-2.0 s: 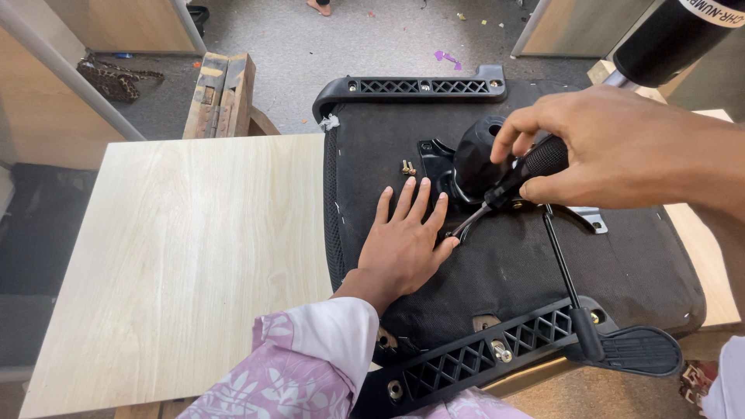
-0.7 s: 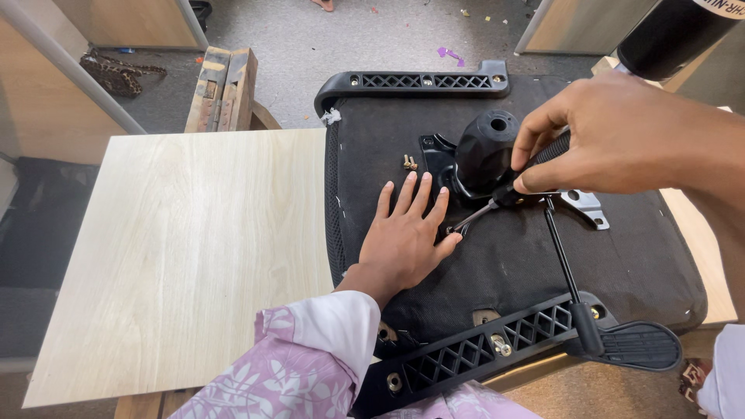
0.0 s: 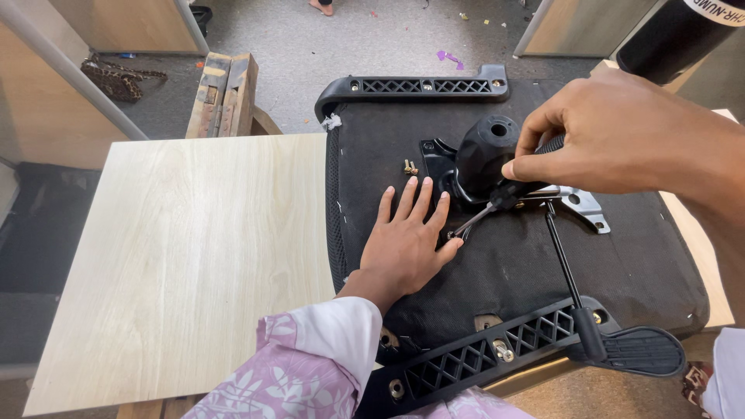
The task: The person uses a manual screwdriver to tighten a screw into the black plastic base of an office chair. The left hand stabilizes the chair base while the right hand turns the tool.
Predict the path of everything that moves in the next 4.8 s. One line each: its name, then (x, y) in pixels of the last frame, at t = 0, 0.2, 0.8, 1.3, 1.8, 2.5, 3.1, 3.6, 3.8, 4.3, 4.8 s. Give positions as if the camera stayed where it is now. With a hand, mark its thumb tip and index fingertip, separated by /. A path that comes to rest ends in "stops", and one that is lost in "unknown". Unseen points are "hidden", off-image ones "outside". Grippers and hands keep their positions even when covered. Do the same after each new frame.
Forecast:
black-handled screwdriver: (513, 187) (516, 187) (515, 188) (512, 193) (513, 191) (511, 186) (515, 192) (514, 193) (505, 191) (500, 192) (495, 195)
left hand: (460, 241)/(444, 194) (460, 242)/(444, 194) (460, 242)/(444, 194) (460, 241)/(444, 194) (460, 241)/(444, 194) (458, 243)/(437, 237) (459, 243)/(443, 233) stops
right hand: (524, 172)/(543, 161) (528, 206)/(527, 177) (529, 206)/(532, 180) (532, 178)/(545, 169) (521, 176)/(527, 168) (538, 186)/(537, 170) (520, 157)/(530, 162) (538, 194)/(531, 177) (528, 186)/(522, 170) (516, 183)/(517, 171) (514, 180)/(518, 174)

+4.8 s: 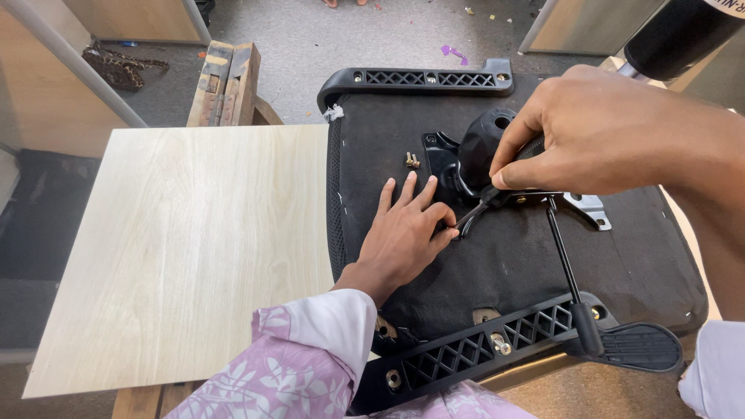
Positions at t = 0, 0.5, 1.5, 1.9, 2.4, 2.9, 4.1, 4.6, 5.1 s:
black-handled screwdriver: (497, 190) (519, 194) (487, 188) (499, 184) (491, 186) (502, 187) (504, 182) (507, 187) (504, 171)
left hand: (457, 235)/(447, 226) (455, 234)/(444, 225) (450, 231)/(452, 201) stops
right hand: (517, 175)/(521, 169) (527, 209)/(511, 185) (499, 166)/(503, 161) (490, 199)/(492, 177) (510, 168)/(509, 160) (513, 187)/(518, 169) (509, 191)/(504, 164) (498, 173)/(505, 120) (481, 146)/(481, 81)

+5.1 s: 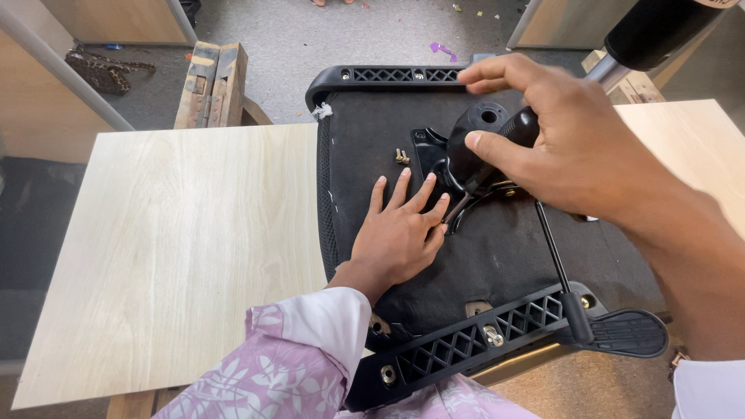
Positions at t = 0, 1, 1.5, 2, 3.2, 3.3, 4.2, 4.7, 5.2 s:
black-handled screwdriver: (491, 163) (475, 158) (475, 156) (481, 157) (433, 182) (442, 163) (469, 156) (489, 159) (490, 163)
left hand: (442, 228)/(444, 198) (442, 228)/(445, 197) (443, 228)/(448, 215) (443, 228)/(433, 224) (442, 227)/(434, 208) (446, 227)/(433, 219) stops
right hand: (468, 138)/(466, 74) (462, 144)/(481, 84) (470, 147)/(479, 98) (483, 136)/(497, 91) (439, 215)/(430, 189) (440, 195)/(434, 171) (461, 140)/(461, 95) (510, 138)/(506, 93) (521, 144)/(519, 93)

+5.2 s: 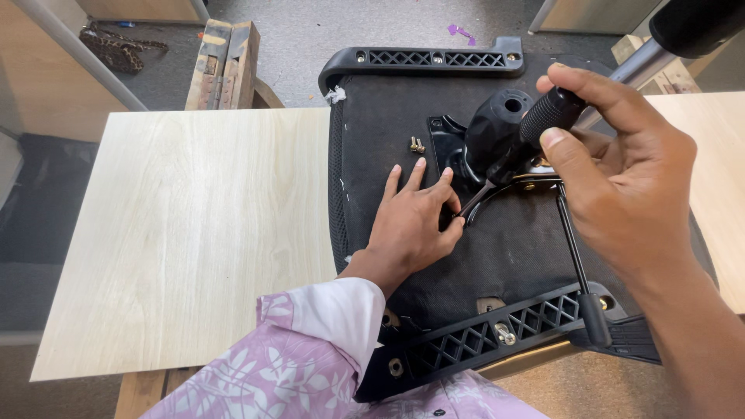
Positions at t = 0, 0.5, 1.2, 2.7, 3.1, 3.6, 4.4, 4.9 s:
black-handled screwdriver: (516, 155) (525, 167) (525, 159) (525, 155) (504, 152) (505, 153) (512, 151) (496, 141)
right hand: (551, 135)/(553, 78) (532, 161)/(523, 119) (546, 151)/(560, 83) (556, 137)/(563, 70) (509, 128)/(521, 67) (510, 125)/(504, 110) (539, 112)/(533, 68) (501, 94)/(514, 71)

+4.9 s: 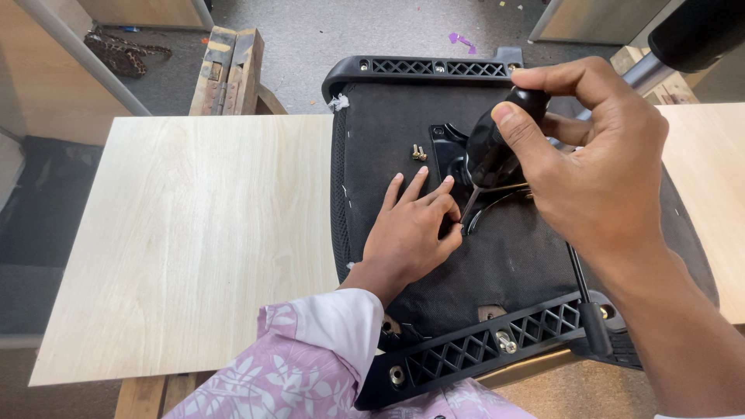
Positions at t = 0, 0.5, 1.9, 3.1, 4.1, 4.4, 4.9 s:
black-handled screwdriver: (498, 152) (523, 162) (524, 160) (509, 154) (505, 157) (522, 160) (509, 165)
right hand: (504, 107)/(517, 84) (544, 123)/(544, 104) (541, 123)/(539, 96) (513, 127)/(522, 87) (509, 132)/(526, 92) (523, 134)/(559, 94) (507, 153)/(537, 115)

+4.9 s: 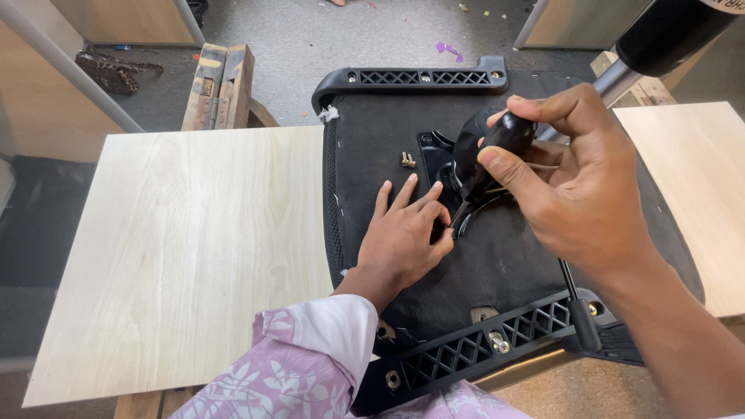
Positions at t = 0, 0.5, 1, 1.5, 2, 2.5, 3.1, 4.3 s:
black-handled screwdriver: (488, 168) (497, 163) (484, 170) (505, 164) (505, 168) (495, 173) (499, 168) (492, 165)
left hand: (451, 232)/(440, 224) (454, 231)/(442, 226) (457, 236)/(441, 228) (462, 242)/(445, 198) (462, 254)/(445, 203) (462, 251)/(447, 202) (461, 241)/(448, 201) (457, 234)/(447, 198)
right hand: (486, 156)/(511, 119) (511, 139)/(519, 103) (483, 147)/(497, 108) (528, 131)/(536, 103) (530, 132)/(538, 112) (507, 135)/(518, 108) (518, 133)/(510, 103) (508, 143)/(514, 102)

